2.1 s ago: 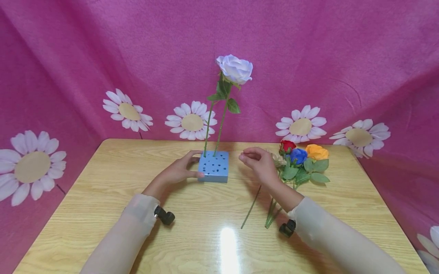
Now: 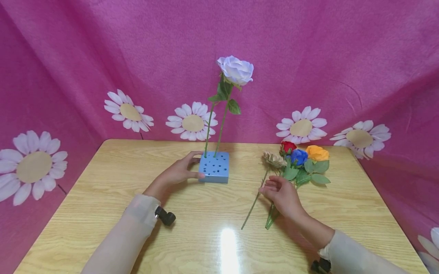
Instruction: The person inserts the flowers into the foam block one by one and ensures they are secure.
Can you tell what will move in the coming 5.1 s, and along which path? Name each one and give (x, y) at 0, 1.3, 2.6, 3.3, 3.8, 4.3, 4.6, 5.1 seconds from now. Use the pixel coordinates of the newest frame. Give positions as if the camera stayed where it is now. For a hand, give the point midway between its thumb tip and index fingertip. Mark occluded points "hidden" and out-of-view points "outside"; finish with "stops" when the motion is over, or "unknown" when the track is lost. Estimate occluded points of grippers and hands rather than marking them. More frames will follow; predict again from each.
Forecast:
beige daisy-like artificial flower: (273, 161) (272, 161) (266, 156) (265, 153) (263, 146) (260, 134) (259, 127) (261, 116)
right hand: (266, 182) (261, 185) (261, 185) (261, 182) (260, 177) (258, 170) (255, 164) (252, 153)

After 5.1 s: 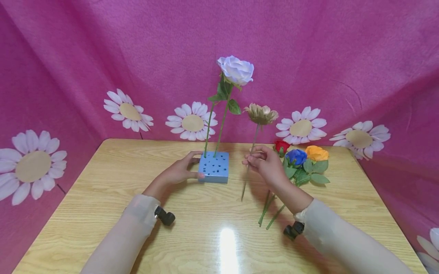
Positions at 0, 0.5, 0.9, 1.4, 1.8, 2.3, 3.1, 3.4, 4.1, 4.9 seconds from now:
beige daisy-like artificial flower: (261, 116) (263, 106) (266, 101) (263, 96) (260, 94) (257, 95) (249, 101) (247, 102) stops
right hand: (252, 153) (250, 145) (248, 138) (243, 132) (241, 130) (239, 130) (234, 135) (233, 137) (233, 141) (236, 141)

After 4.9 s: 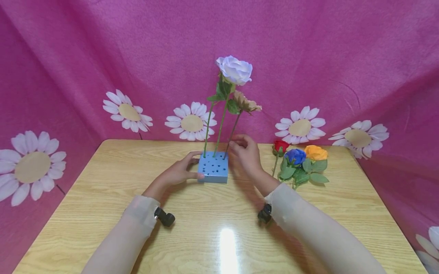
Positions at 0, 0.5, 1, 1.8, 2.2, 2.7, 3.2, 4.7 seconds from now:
right hand: (235, 141) (240, 142) (245, 147) (254, 154) (261, 157) (270, 161) (274, 169) (270, 179)

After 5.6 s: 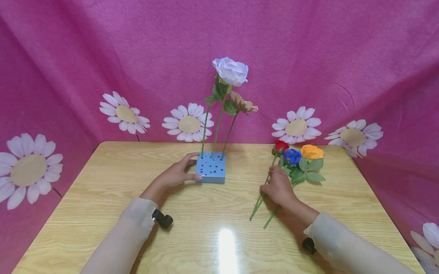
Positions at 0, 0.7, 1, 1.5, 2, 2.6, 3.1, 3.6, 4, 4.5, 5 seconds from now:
red artificial rose: (280, 148) (277, 147) (276, 145) (272, 144) (267, 138) (268, 126) (273, 116) (276, 109) (276, 105) (271, 99) (263, 94)
right hand: (268, 177) (269, 176) (268, 176) (268, 173) (264, 167) (263, 164) (260, 162) (256, 157) (252, 153) (244, 148) (234, 143)

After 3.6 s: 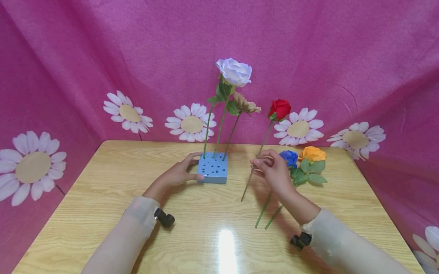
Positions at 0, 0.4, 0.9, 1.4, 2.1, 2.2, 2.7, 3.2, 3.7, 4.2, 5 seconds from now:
red artificial rose: (279, 110) (279, 106) (274, 100) (266, 95) (254, 92) (253, 92) (246, 90) (243, 90) (242, 91) (239, 93) (226, 99)
right hand: (258, 158) (254, 154) (246, 148) (237, 143) (228, 138) (226, 138) (221, 134) (219, 135) (219, 136) (218, 138) (212, 143)

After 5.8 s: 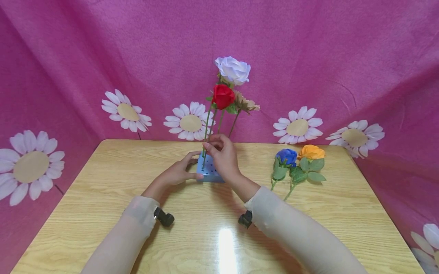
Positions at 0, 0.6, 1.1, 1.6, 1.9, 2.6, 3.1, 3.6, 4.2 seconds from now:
right hand: (210, 141) (212, 143) (219, 144) (233, 148) (241, 152) (260, 164) (273, 175) (271, 184) (272, 186)

